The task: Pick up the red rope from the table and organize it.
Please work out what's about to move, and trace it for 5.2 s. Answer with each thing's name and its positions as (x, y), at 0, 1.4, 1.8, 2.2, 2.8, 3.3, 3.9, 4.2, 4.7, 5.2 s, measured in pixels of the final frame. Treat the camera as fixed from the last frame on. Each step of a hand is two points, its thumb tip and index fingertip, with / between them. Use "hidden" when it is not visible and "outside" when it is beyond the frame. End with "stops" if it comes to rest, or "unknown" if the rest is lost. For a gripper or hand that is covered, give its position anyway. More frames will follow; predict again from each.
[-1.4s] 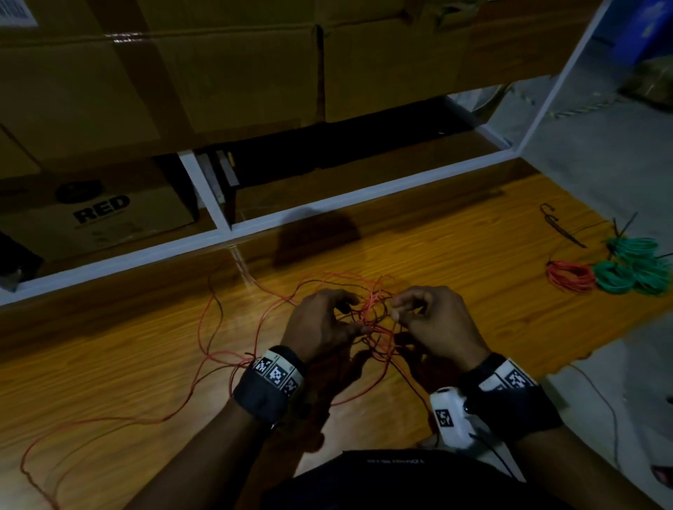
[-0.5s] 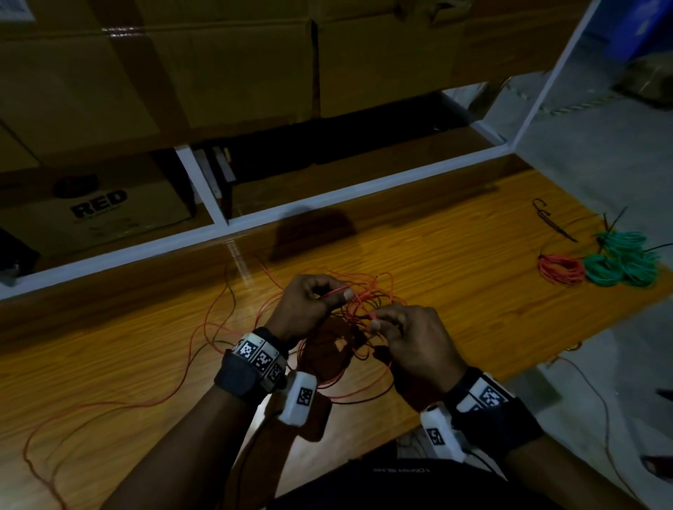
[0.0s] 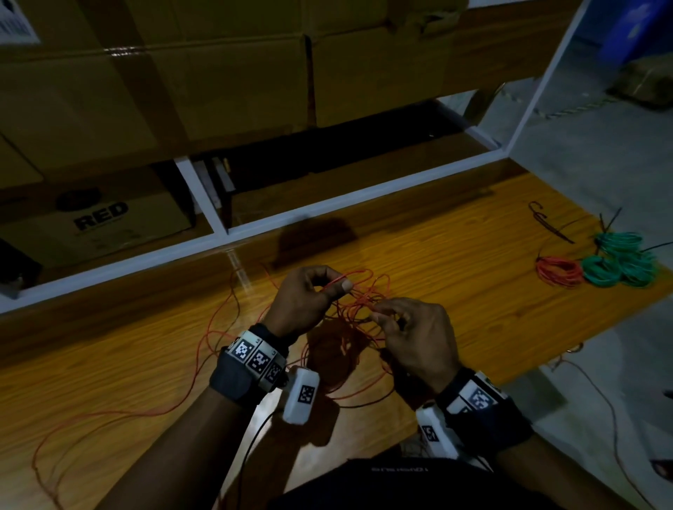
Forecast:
long loose red rope: (360, 305) (356, 320) (360, 315) (334, 321) (345, 325) (335, 340) (335, 345) (327, 364) (320, 341) (333, 314)
left hand: (350, 280)/(345, 292) (366, 273)/(360, 284) (349, 275)/(357, 283) (305, 257)/(314, 259) (345, 264)/(352, 273) (312, 294)/(306, 297) (417, 295)/(415, 258) (359, 285)/(355, 293) (358, 294)/(355, 295) (341, 298)/(337, 293)
right hand: (374, 314)/(375, 308) (364, 298)/(362, 296) (368, 288)/(373, 296) (414, 272)/(412, 295) (355, 290)/(354, 285) (459, 272)/(459, 283) (388, 268)/(397, 281) (491, 230)/(501, 242) (406, 302)/(409, 267) (451, 237)/(444, 253)

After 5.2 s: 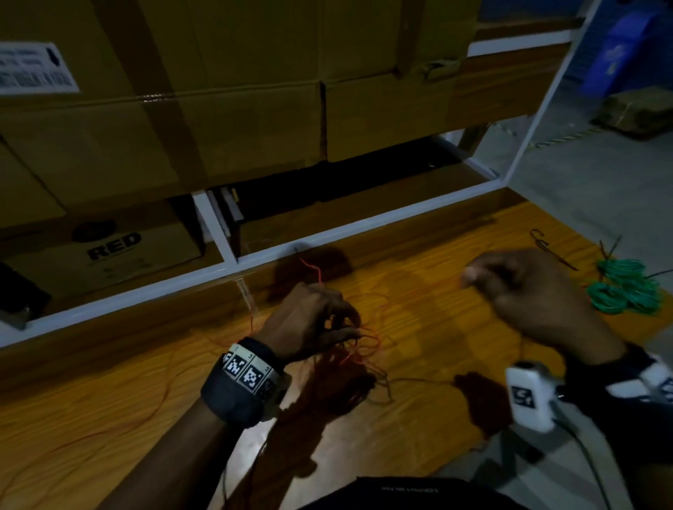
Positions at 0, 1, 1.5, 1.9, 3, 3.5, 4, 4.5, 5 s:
long loose red rope: (352, 347) (331, 342) (310, 346) (337, 353) (318, 339) (330, 353) (327, 355) (332, 389) (286, 349)
left hand: (358, 330)/(353, 324) (354, 293)/(353, 302) (324, 304)/(322, 312) (362, 309)/(364, 310) (317, 264)/(327, 272) (346, 271)/(355, 283) (353, 287)/(358, 301) (354, 309)/(354, 316) (302, 306)/(296, 325)
right hand: (468, 270)/(463, 287) (430, 315)/(436, 270) (443, 258)/(438, 273) (361, 317)/(365, 294) (402, 308)/(405, 310) (371, 284)/(361, 292) (373, 302)/(366, 310) (391, 289)/(388, 285) (433, 313)/(430, 305)

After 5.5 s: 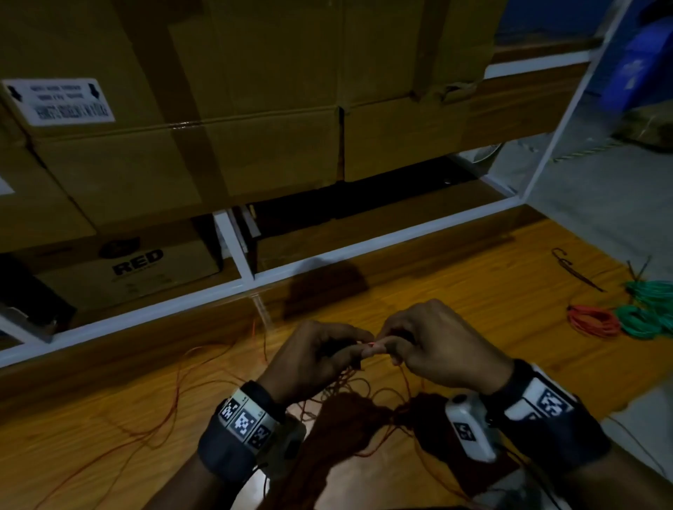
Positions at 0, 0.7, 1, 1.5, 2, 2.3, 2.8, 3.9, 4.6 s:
long loose red rope: (347, 384) (309, 346) (344, 351) (316, 316) (334, 354) (328, 340) (364, 364) (308, 365) (333, 349)
left hand: (370, 350)/(377, 341) (305, 316)/(307, 318) (351, 325)/(350, 325) (280, 318)/(288, 301) (332, 331)/(334, 320) (300, 328)/(303, 320) (362, 331)/(357, 290) (324, 318)/(327, 317) (321, 309)/(320, 304)
right hand: (372, 339)/(380, 351) (498, 359)/(496, 337) (355, 336)/(355, 330) (431, 275)/(423, 286) (337, 322)/(340, 330) (374, 320)/(382, 332) (389, 314)/(390, 322) (363, 292)/(355, 303) (418, 287)/(407, 287)

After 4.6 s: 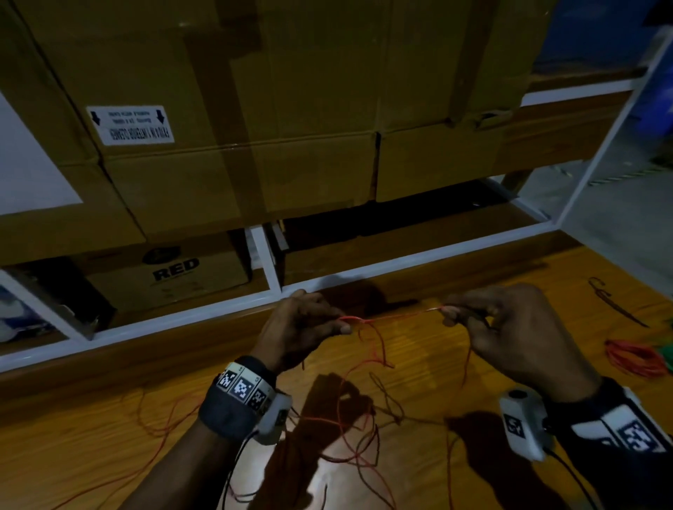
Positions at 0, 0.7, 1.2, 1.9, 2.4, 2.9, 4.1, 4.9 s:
long loose red rope: (363, 368) (384, 358) (377, 368) (370, 405) (392, 392) (351, 432) (342, 410) (333, 394)
left hand: (352, 327)/(350, 322) (373, 316)/(375, 310) (335, 321)/(342, 314) (310, 305)/(314, 297) (345, 288)/(356, 287) (295, 308)/(305, 311) (336, 333)/(337, 338) (314, 321)/(309, 336)
right hand: (451, 312)/(440, 311) (379, 334)/(377, 318) (396, 330)/(396, 318) (411, 317)/(413, 315) (406, 325)/(405, 306) (423, 356)/(418, 339) (447, 316)/(442, 337) (557, 266)/(548, 280)

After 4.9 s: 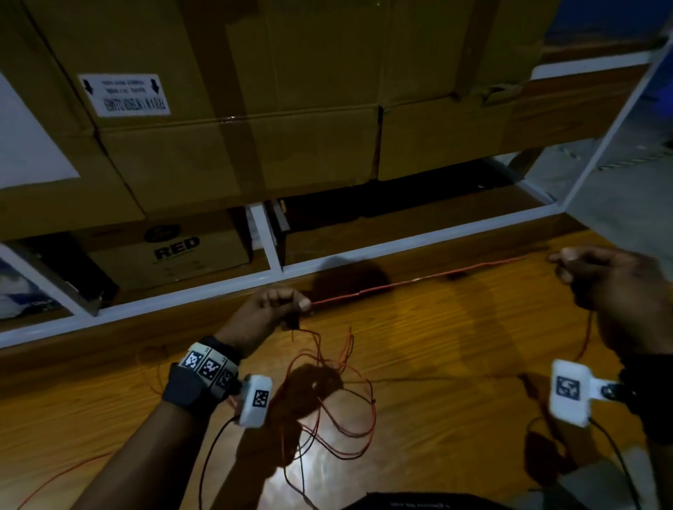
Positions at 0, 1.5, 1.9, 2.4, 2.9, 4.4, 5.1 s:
long loose red rope: (331, 368) (257, 335) (309, 342) (304, 354) (313, 360) (421, 355) (490, 359)
left hand: (313, 297)/(308, 313) (261, 316)/(259, 325) (308, 316)/(314, 309) (300, 340)/(300, 344) (323, 307)/(334, 304) (403, 333)/(402, 341) (473, 363)/(471, 367)
right hand: (560, 243)/(550, 258) (385, 243)/(381, 263) (337, 296)/(342, 248) (391, 238)/(380, 240) (360, 281)/(356, 282) (436, 371)/(429, 389) (530, 261)/(502, 249)

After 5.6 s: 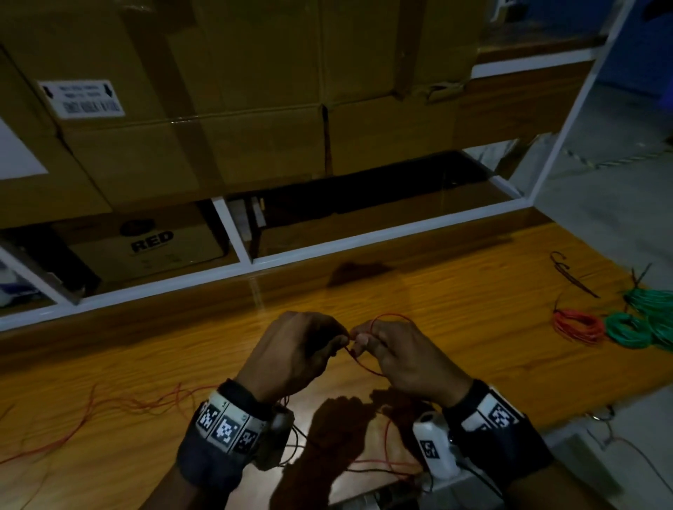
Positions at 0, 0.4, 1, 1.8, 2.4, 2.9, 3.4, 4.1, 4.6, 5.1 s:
long loose red rope: (363, 347) (334, 353) (299, 349) (358, 323) (325, 349) (357, 252) (362, 289) (328, 328) (373, 248) (337, 314)
left hand: (348, 333)/(351, 338) (321, 308)/(331, 297) (347, 249)/(346, 249) (368, 324)/(369, 327) (348, 304)/(349, 308) (367, 315)/(363, 326) (337, 312)/(336, 323) (323, 293)/(327, 296) (357, 317)/(365, 321) (323, 304)/(327, 319)
right hand: (360, 333)/(355, 350) (325, 360)/(317, 385) (328, 307)/(313, 303) (375, 250)/(356, 254) (312, 365)/(314, 393) (371, 202)/(348, 201) (341, 297)/(337, 314) (317, 346)/(308, 364) (388, 207)/(368, 202) (331, 315)/(326, 338)

